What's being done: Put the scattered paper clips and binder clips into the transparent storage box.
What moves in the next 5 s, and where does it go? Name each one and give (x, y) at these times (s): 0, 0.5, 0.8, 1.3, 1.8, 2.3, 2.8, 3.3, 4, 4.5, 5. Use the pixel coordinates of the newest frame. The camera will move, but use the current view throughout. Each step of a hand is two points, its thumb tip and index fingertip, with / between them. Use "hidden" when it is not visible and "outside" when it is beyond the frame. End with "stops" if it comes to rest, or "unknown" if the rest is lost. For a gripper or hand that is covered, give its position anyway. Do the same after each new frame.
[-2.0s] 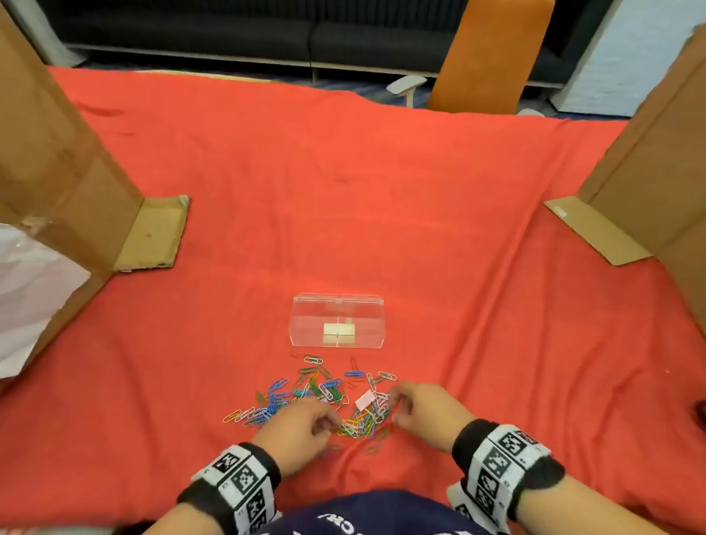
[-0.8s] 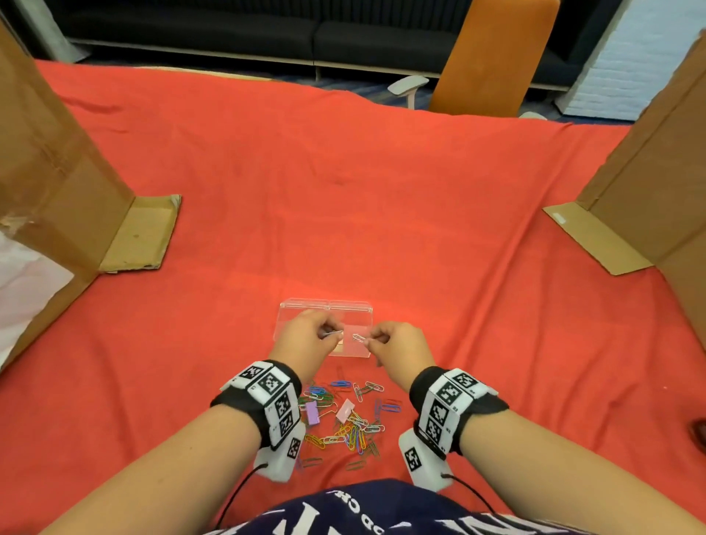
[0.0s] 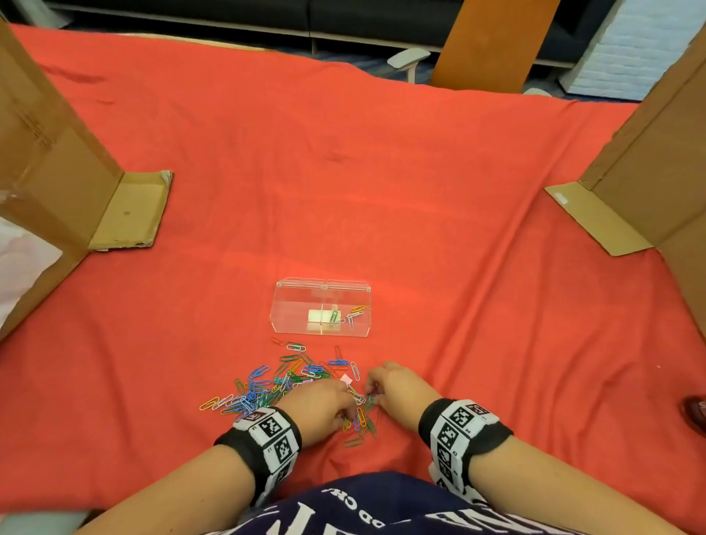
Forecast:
left hand: (341, 416)/(352, 415) (338, 361)/(346, 358) (342, 315)/(346, 309) (338, 345)/(336, 343) (319, 379)/(327, 373) (336, 322)/(338, 319) (319, 347)/(330, 344) (306, 375)/(310, 372) (305, 373)/(306, 368) (306, 374)/(314, 373) (335, 307)/(342, 302)
right hand: (379, 398)/(369, 391) (383, 391)/(373, 393) (358, 327)/(358, 323) (368, 388)/(362, 364) (382, 404)/(377, 404) (361, 325)/(353, 321) (360, 358)/(335, 352) (361, 375)/(358, 373) (348, 373)/(354, 361) (374, 390)/(370, 396) (364, 311)/(360, 313)

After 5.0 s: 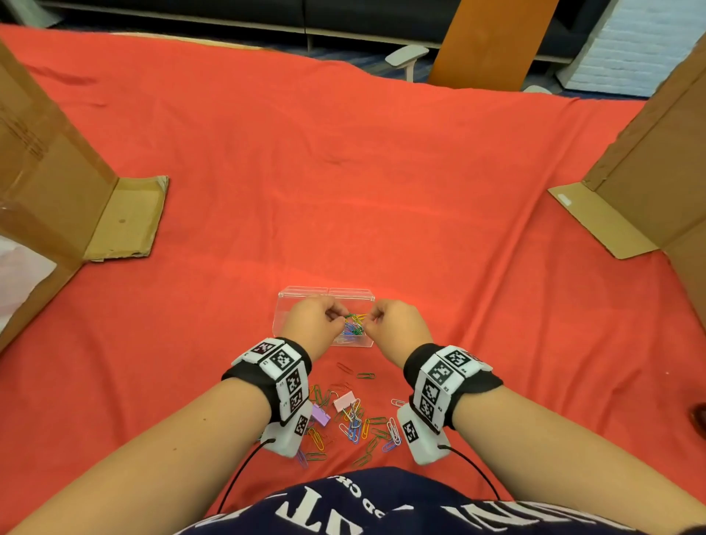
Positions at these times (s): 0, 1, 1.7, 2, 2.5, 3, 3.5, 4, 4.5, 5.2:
left hand: (340, 319)/(347, 313) (326, 405)/(335, 400) (308, 404)/(327, 385) (314, 403)/(323, 392) (332, 356)/(341, 349) (338, 331)/(346, 323) (326, 410)/(339, 380) (319, 409)/(324, 406) (336, 346)/(341, 342) (296, 369)/(310, 356)
right hand: (370, 322)/(366, 324) (375, 417)/(371, 411) (362, 355)/(358, 349) (401, 452)/(388, 428) (376, 365)/(367, 355) (362, 333)/(356, 323) (380, 414)/(360, 396) (382, 430)/(378, 428) (377, 339)/(366, 336) (391, 417)/(384, 395)

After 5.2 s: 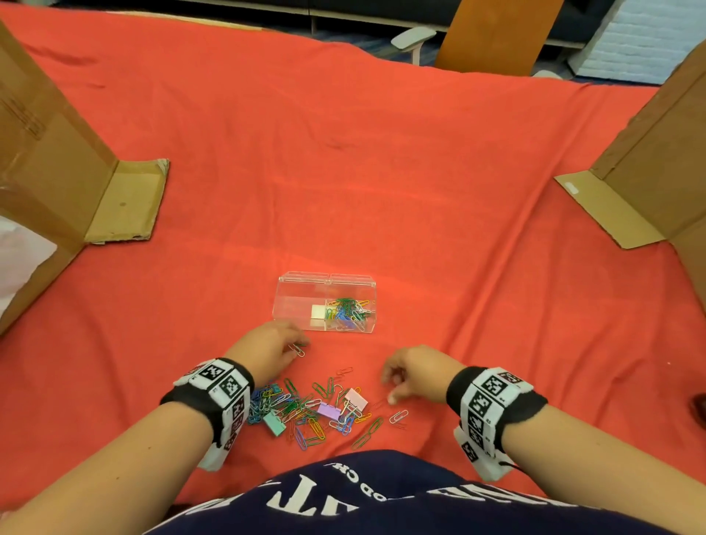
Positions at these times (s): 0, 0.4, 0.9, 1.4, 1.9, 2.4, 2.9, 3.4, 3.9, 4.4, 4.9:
left hand: (296, 353)/(310, 340) (291, 362)/(298, 358) (321, 361)/(328, 359) (339, 313)/(343, 311) (322, 411)/(330, 373) (312, 407)/(321, 390) (322, 370)/(330, 361) (346, 299)/(348, 289) (334, 326)/(339, 320) (308, 398)/(319, 384) (319, 346)/(329, 346)
right hand: (390, 401)/(384, 380) (399, 422)/(396, 421) (376, 340)/(366, 336) (364, 326)/(354, 324) (339, 427)/(328, 379) (361, 411)/(356, 392) (351, 385)/(351, 384) (368, 309)/(367, 309) (358, 349)/(352, 340) (360, 372)/(352, 368) (367, 332)/(360, 326)

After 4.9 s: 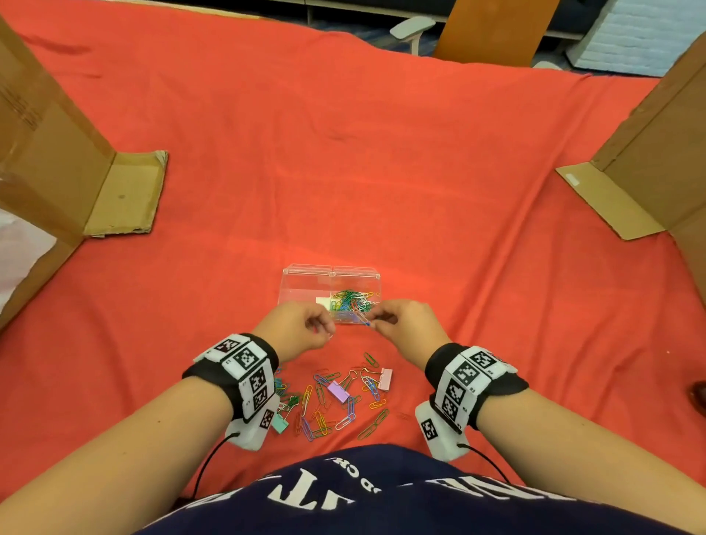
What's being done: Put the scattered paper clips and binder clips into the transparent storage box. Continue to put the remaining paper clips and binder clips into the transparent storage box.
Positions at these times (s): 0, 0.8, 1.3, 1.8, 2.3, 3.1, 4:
left hand: (325, 338)/(335, 337) (322, 365)/(331, 352) (318, 392)/(321, 379) (309, 386)/(317, 384) (338, 309)/(340, 302) (277, 388)/(285, 365) (317, 355)/(323, 335)
right hand: (373, 323)/(366, 317) (365, 374)/(362, 357) (383, 389)/(372, 370) (363, 389)/(367, 386) (367, 313)/(369, 313) (331, 414)/(312, 395) (359, 352)/(351, 346)

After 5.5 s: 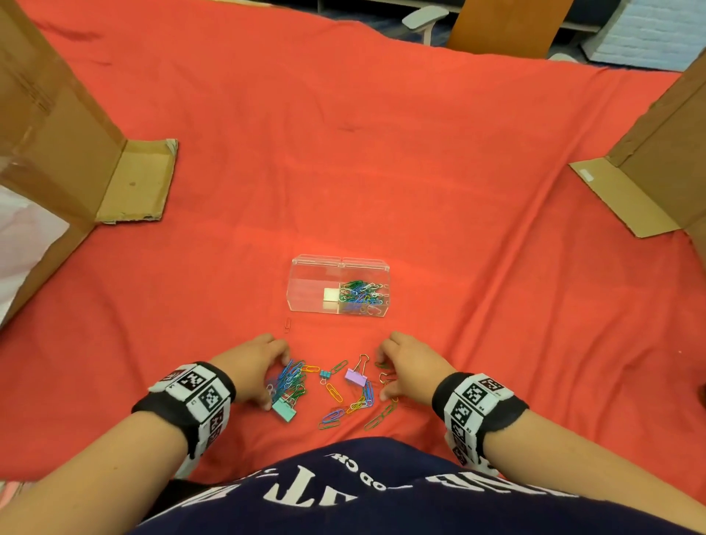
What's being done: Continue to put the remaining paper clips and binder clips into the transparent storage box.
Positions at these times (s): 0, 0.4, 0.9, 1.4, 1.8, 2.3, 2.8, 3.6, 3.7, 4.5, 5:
bunch of blue paper clips: hidden hidden hidden hidden hidden hidden (314, 360) (314, 360) (314, 360) (321, 363) (354, 304)
left hand: (266, 407)/(286, 367) (282, 371)/(293, 373) (349, 308)/(357, 302) (352, 286)/(361, 278) (285, 370)/(294, 354) (284, 381)/(291, 374) (328, 313)/(340, 307) (310, 378)/(323, 344) (311, 382)/(322, 349) (312, 363)/(319, 359) (345, 310)/(348, 304)
right hand: (380, 399)/(380, 362) (381, 387)/(380, 377) (364, 320)/(367, 318) (379, 300)/(367, 289) (321, 376)/(304, 360) (340, 410)/(337, 401) (373, 301)/(369, 299) (351, 357)/(343, 330) (347, 366)/(340, 338) (341, 382)/(345, 371) (363, 323)/(361, 317)

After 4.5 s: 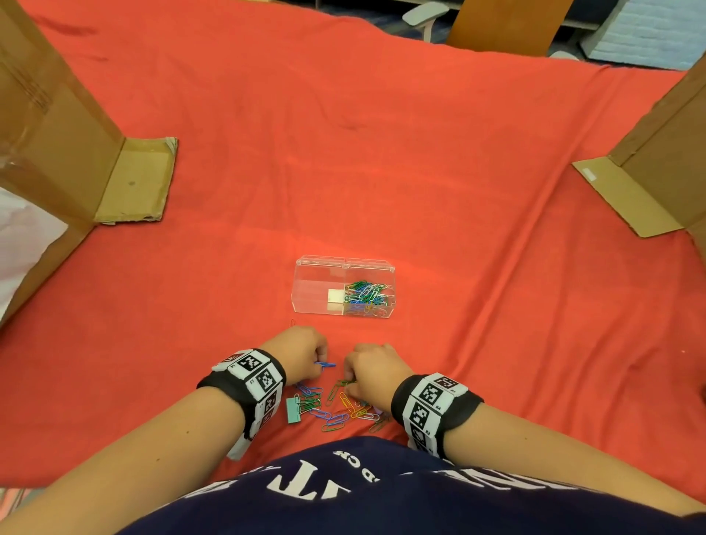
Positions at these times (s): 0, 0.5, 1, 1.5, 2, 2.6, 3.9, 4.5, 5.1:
pink binder clip: hidden (375, 341) (375, 324) stops
bunch of blue paper clips: (327, 365) (360, 305) hidden hidden hidden hidden hidden hidden hidden
left hand: (318, 366)/(324, 361) (350, 312)/(354, 306) (361, 287)/(364, 282) (319, 361)/(321, 346) (314, 397)/(325, 377) (338, 357)/(347, 351) (369, 420)/(358, 395) (342, 400)/(350, 401) (338, 410)/(346, 407)
right hand: (347, 384)/(350, 373) (369, 325)/(367, 319) (375, 283)/(379, 281) (358, 366)/(357, 347) (346, 412)/(348, 376) (361, 352)/(361, 351) (406, 409)/(398, 382) (390, 333)/(390, 329) (373, 319)/(381, 317)

